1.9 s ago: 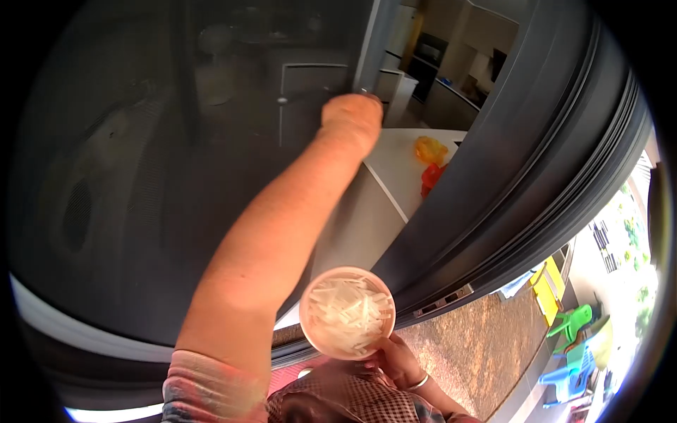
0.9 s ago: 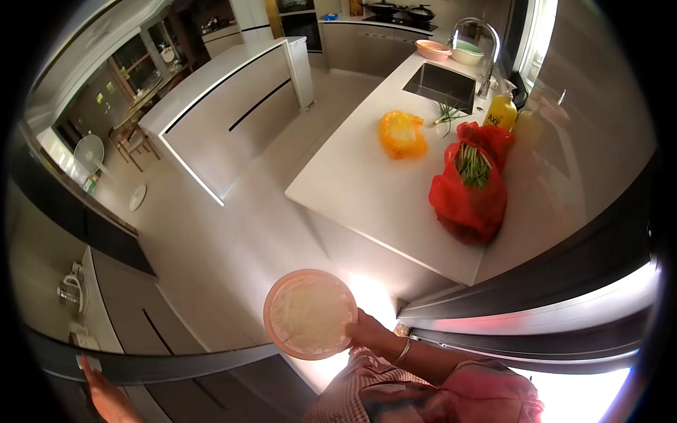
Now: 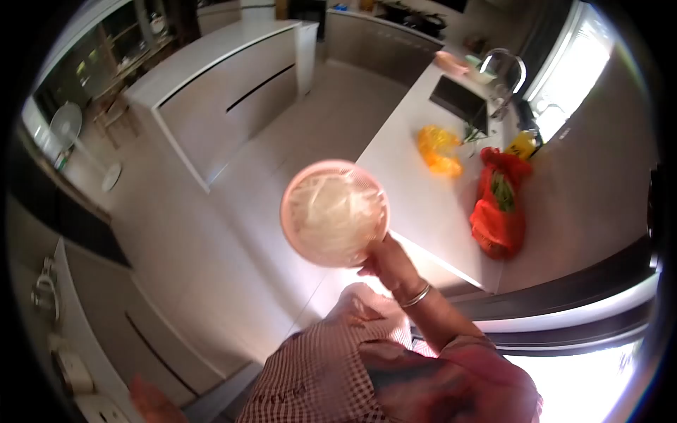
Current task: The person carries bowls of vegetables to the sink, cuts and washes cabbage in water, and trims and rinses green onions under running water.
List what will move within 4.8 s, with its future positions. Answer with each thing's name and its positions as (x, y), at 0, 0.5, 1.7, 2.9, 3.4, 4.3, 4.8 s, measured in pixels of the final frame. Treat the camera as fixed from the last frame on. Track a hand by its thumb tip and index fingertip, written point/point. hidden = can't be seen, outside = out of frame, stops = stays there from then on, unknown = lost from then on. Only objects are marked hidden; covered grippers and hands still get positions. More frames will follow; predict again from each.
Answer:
small pink colander of white vegetable strips: (334, 214) (353, 164) (346, 64) (455, 65) (465, 68) stops
pink colander of cut cabbage: (451, 61) (451, 61) (451, 61) (451, 61) (451, 61) (425, 41) (434, 50)
pink plastic basin: (450, 67) (450, 67) (450, 67) (450, 67) (450, 67) (425, 46) (433, 54)
left hand: (152, 389)/(143, 383) (251, 273)/(246, 273) (207, 135)/(208, 135) (332, 80)/(329, 82) (438, 42)/(434, 50) (413, 31)/(414, 38) (422, 39)/(423, 46)
right hand: (367, 242)/(360, 231) (372, 185)/(366, 181) (335, 70)/(340, 75) (448, 69)/(447, 70) (458, 71)/(457, 73) (466, 71)/(465, 72) (455, 62)/(454, 68)

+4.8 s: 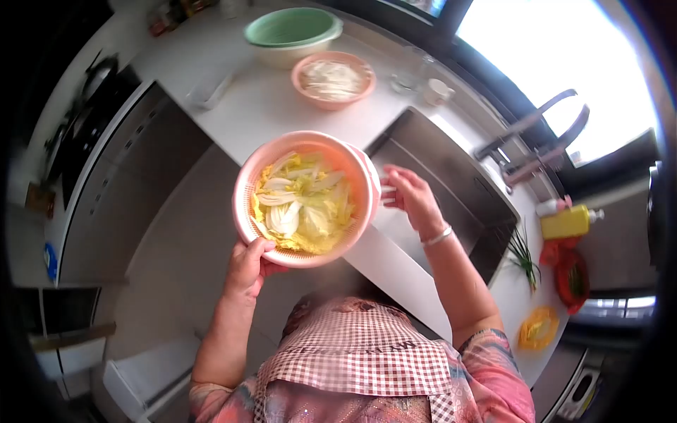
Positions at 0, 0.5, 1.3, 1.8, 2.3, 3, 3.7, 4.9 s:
pink colander of cut cabbage: (304, 200) (385, 233) (348, 216) (291, 179) (295, 169) (295, 169) (295, 169) (268, 116)
pink plastic basin: (310, 201) (389, 238) (361, 218) (305, 185) (310, 177) stops
orange plastic bag: (537, 329) (537, 329) (529, 326) (519, 333) (518, 336) (514, 343) (518, 336) (518, 336)
napa cabbage piece: (542, 354) (542, 354) (529, 324) (520, 331) (521, 334) (513, 340) (553, 339) (489, 323)
left hand: (269, 242)/(270, 224) (336, 268)/(338, 250) (313, 266)/(308, 242) (270, 217)/(275, 212) (275, 233)/(276, 229) (375, 301)/(376, 290) (362, 285)/(364, 275) (214, 140)/(216, 136)
right hand: (394, 174)/(386, 170) (503, 350)/(503, 341) (544, 320)/(551, 316) (530, 335)/(538, 330) (520, 348)/(536, 338) (510, 355)/(521, 341) (552, 344)/(552, 338) (481, 329)/(492, 313)

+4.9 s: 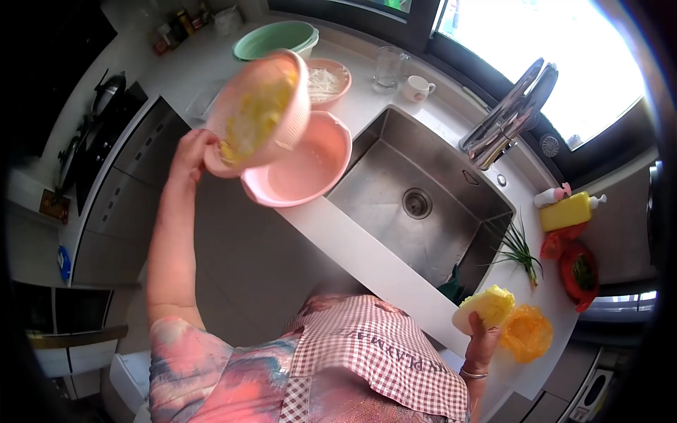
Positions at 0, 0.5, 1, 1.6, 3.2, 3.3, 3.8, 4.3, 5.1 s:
pink colander of cut cabbage: (257, 113) (226, 124) (245, 117) stops
pink plastic basin: (300, 162) (300, 162) (299, 160) (414, 212) stops
napa cabbage piece: (483, 309) (477, 302) (475, 300) (464, 314) (480, 278) (484, 271) (450, 236) (439, 231) (428, 231)
small paring knife: hidden hidden hidden hidden (449, 95) (431, 112) (422, 215) (426, 229) hidden
left hand: (212, 133)/(215, 132) (203, 151)/(206, 151) (257, 171)/(257, 174) (387, 190)/(387, 187) (448, 105)/(446, 107) (428, 123)/(431, 130) (413, 221)/(413, 218) (407, 230)/(417, 226) (412, 224)/(412, 225)
right hand: (474, 315)/(487, 299) (470, 305)/(474, 294) (466, 305)/(470, 296) (461, 319)/(457, 309) (474, 296)/(465, 284) (479, 287)/(472, 275) (448, 248)/(443, 244) (439, 244)/(434, 240) (432, 238)/(421, 236)

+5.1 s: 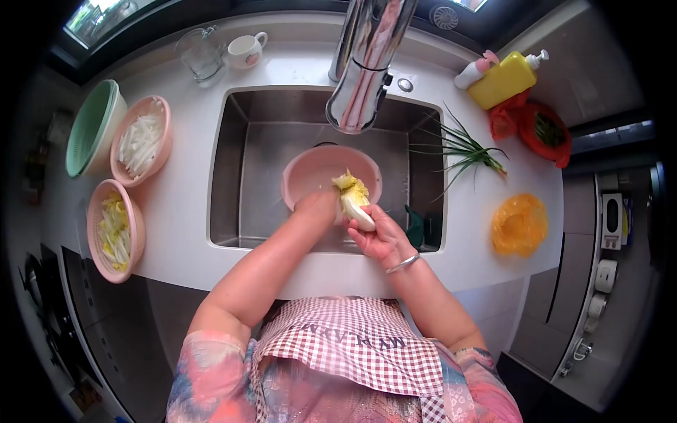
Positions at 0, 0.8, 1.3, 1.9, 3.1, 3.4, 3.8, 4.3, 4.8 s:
small paring knife: hidden (363, 197) hidden hidden hidden hidden hidden hidden (349, 205)
left hand: (332, 203)/(334, 199) (344, 207)/(341, 206) (309, 203)/(310, 202) (324, 192)/(317, 195) (340, 217)/(341, 212) (339, 214)/(338, 214) (336, 211)/(335, 211) (308, 211)/(307, 211) (332, 220)/(331, 213)
right hand: (363, 206)/(350, 209) (357, 215)/(366, 204) (358, 213)/(361, 204) (354, 212)/(358, 199) (355, 211)/(360, 205) (355, 208)/(359, 198) (354, 209)/(359, 196) (366, 200)/(367, 191) (371, 192)/(362, 195)

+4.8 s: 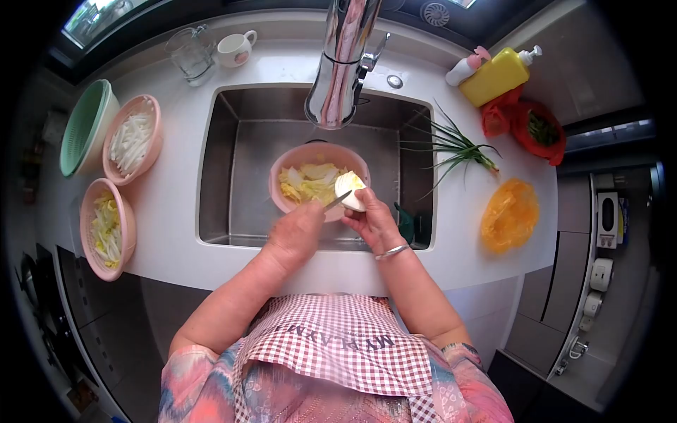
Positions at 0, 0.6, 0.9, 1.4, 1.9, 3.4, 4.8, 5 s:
left hand: (319, 218)/(317, 211) (314, 215)/(318, 208) (310, 199)/(307, 203) (323, 217)/(322, 214) (311, 199)/(312, 203) (318, 203)/(316, 206) (318, 205)/(314, 208) (318, 215)/(316, 213)

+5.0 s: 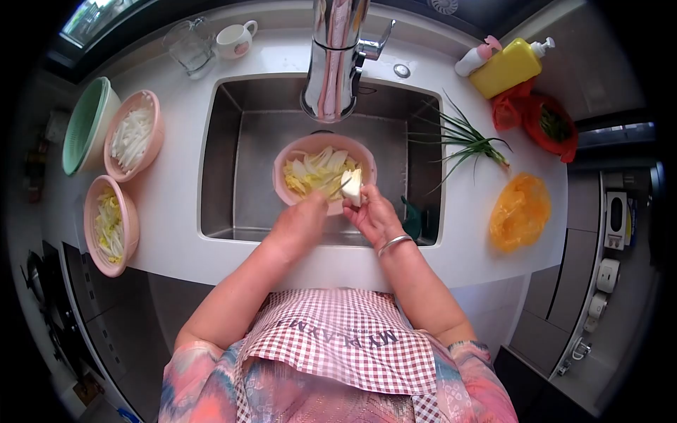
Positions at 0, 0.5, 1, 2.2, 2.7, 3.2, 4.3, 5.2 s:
napa cabbage piece: (352, 186) (350, 187) (347, 192) (351, 189) (348, 193) (348, 195) (365, 193) (349, 188)
small paring knife: (337, 189) (344, 205) hidden (345, 201) (346, 200) (338, 205) hidden hidden
left hand: (321, 209)/(319, 207) (326, 221)/(326, 216) (332, 206)/(333, 204) (325, 221)/(324, 214) (328, 219)/(328, 211) (324, 219)/(325, 211) (341, 225)/(340, 217) (335, 207)/(333, 201)
right hand: (362, 186)/(351, 184) (360, 187)/(351, 184) (355, 190)/(345, 189) (357, 193)/(346, 187) (355, 194)/(347, 191) (353, 196)/(344, 194) (375, 177)/(361, 176) (366, 172)/(345, 171)

